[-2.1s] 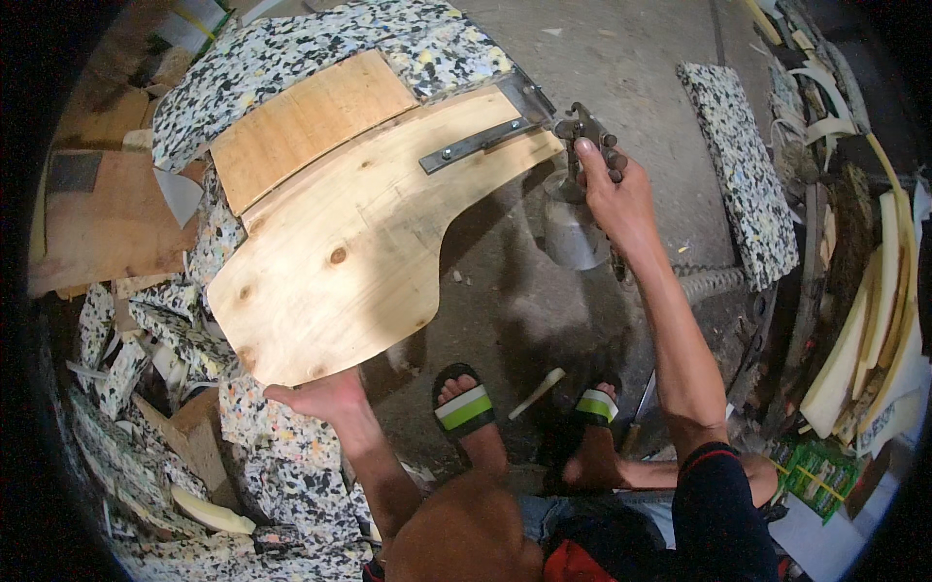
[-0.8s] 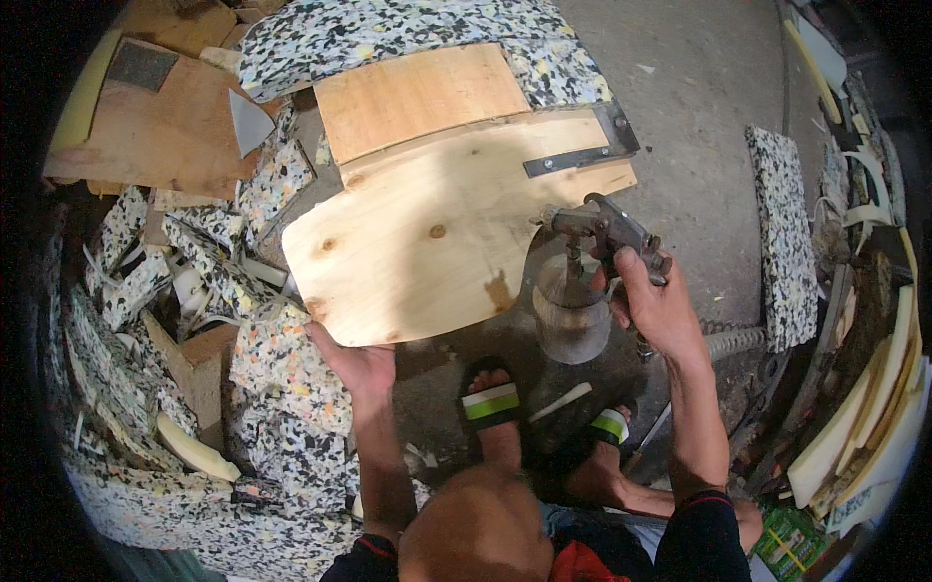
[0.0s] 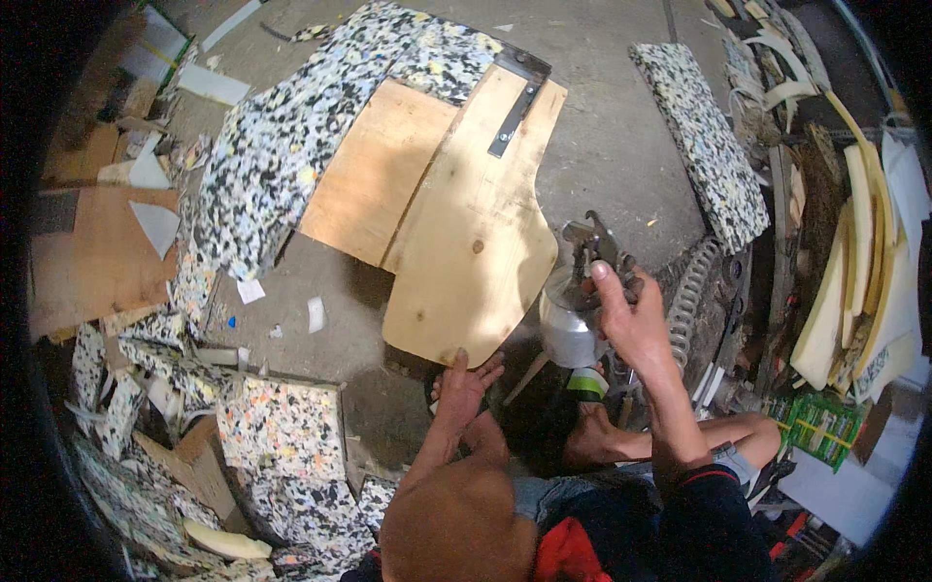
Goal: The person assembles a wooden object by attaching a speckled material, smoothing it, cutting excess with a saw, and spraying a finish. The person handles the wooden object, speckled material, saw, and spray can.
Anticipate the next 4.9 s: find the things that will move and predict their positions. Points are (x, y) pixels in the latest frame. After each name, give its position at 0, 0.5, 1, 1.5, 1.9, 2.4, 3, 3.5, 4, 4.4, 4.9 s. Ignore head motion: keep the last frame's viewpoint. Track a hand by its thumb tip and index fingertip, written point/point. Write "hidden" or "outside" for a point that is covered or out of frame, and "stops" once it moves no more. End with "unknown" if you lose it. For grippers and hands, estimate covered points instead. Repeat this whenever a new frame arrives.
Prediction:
plywood seat frame partly covered with speckled foam: (400, 189) (404, 185) (404, 182) (404, 183) (402, 184) (376, 189) (318, 181) (317, 175) (320, 177) (322, 176) (328, 185)
metal spray gun with canister: (580, 291) (562, 251) (563, 226) (574, 180) (577, 183) (616, 213) (603, 213) (601, 184) (597, 188) (606, 183) (566, 253)
left hand: (457, 351)/(476, 341) (474, 345)/(496, 343) (474, 346)/(498, 341) (474, 347)/(497, 344) (474, 348)/(497, 343) (393, 365)/(413, 350) (269, 378)/(281, 350) (265, 372)/(279, 348) (269, 374)/(285, 347) (275, 376)/(288, 348) (286, 376)/(301, 346)
right hand: (597, 260)/(590, 285) (579, 214)/(575, 241) (586, 174)/(580, 202) (603, 120)/(595, 144) (606, 123)/(596, 153) (632, 180)/(627, 202) (604, 178)/(610, 204) (608, 142)/(614, 167) (600, 141)/(608, 171) (610, 135)/(615, 167) (581, 218)/(592, 243)

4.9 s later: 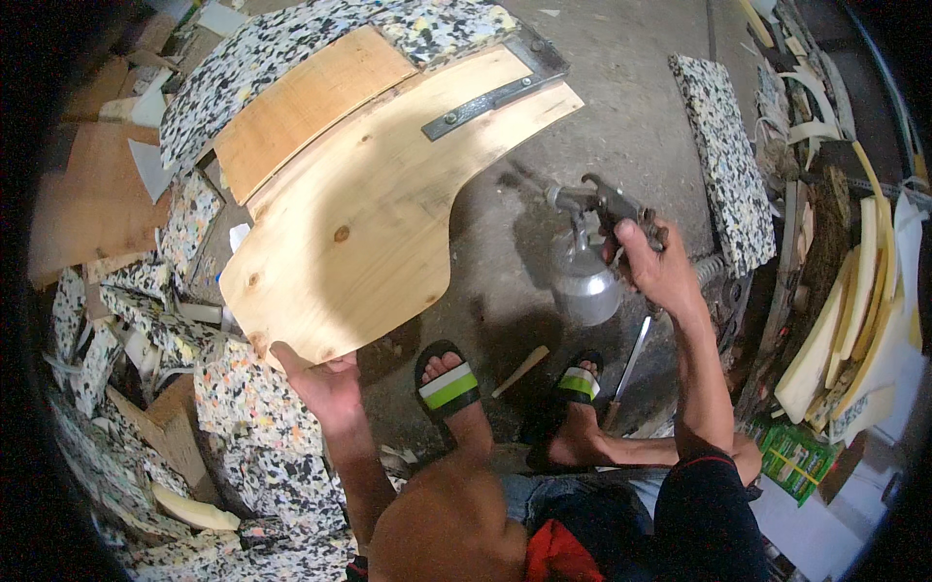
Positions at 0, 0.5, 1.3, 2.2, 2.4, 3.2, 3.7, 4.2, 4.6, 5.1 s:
plywood seat frame partly covered with speckled foam: (344, 143) (350, 141) (378, 142) (354, 149) (354, 149) (363, 155) (367, 149) (369, 148) (373, 147) (452, 141)
metal spray gun with canister: (591, 252) (596, 243) (587, 303) (512, 320) (523, 313) (604, 348) (606, 337) (598, 334) (614, 315) (667, 323)
left hand: (273, 343)/(291, 312) (288, 348)/(311, 316) (328, 379)/(368, 326) (340, 366)/(376, 324) (341, 364)/(377, 323) (322, 336)/(345, 308) (317, 338)/(340, 306) (319, 338)/(341, 307) (324, 337)/(347, 306) (476, 306)/(495, 287)
right hand: (614, 219)/(617, 246) (613, 226)/(616, 240) (629, 278)/(618, 300) (541, 305)/(539, 312) (553, 303)/(553, 318) (626, 357)/(623, 337) (619, 345)/(627, 328) (622, 332)/(621, 320) (649, 319)/(653, 309) (685, 327)/(689, 324)

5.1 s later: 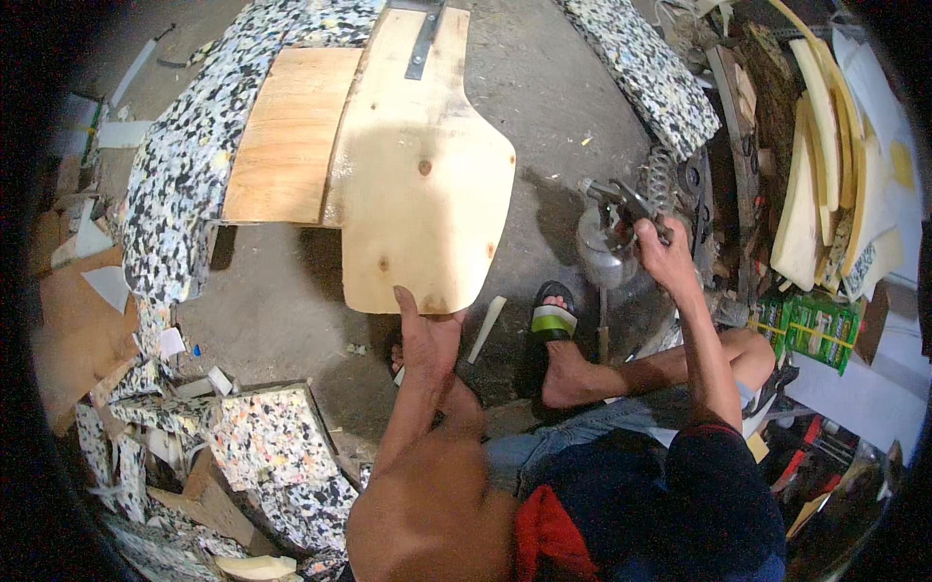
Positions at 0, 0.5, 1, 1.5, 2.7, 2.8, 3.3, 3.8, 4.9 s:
plywood seat frame partly covered with speckled foam: (320, 145) (337, 131) (358, 119) (352, 132) (352, 138) (355, 136) (399, 147) (398, 148) (394, 133)
metal spray gun with canister: (612, 230) (599, 216) (601, 271) (584, 247) (548, 318) (553, 327) (566, 348) (589, 339) (653, 225)
left hand: (397, 284)/(419, 258) (411, 268)/(439, 244) (466, 241)/(488, 221) (419, 262)/(440, 250) (212, 281)/(230, 275) (212, 286)/(227, 279) (265, 328)/(275, 313) (263, 330)/(272, 319) (258, 336)/(269, 327)
right hand: (630, 227)/(638, 223) (611, 199)/(613, 199) (634, 265)/(632, 252) (607, 238)/(615, 233) (593, 321)/(590, 319) (587, 337)/(583, 326) (584, 357)/(582, 334) (616, 345)/(610, 338) (677, 201)/(672, 214)

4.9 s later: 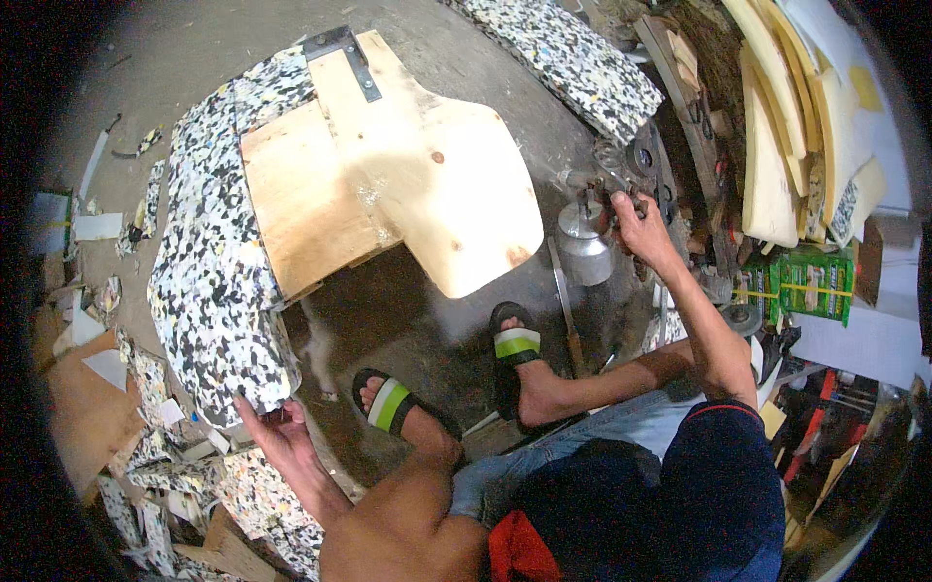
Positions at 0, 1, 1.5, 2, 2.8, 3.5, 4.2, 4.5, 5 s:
metal spray gun with canister: (593, 223) (564, 316) (538, 330) (510, 328) (553, 352) (592, 310) (582, 283) (567, 219) (468, 196)
left hand: (234, 398)/(245, 388) (240, 395)/(249, 382) (240, 394)/(257, 384) (242, 393)/(258, 382) (240, 395)/(253, 379) (244, 395)/(256, 381) (247, 390)/(261, 376) (248, 384)/(263, 372) (260, 370)/(271, 362)
right hand: (612, 192)/(614, 206) (601, 301)/(600, 302) (573, 321)/(579, 316) (540, 311)/(544, 301) (584, 346)/(588, 327) (626, 292)/(629, 286) (622, 254)/(630, 247) (602, 202)/(607, 202) (468, 142)/(487, 170)

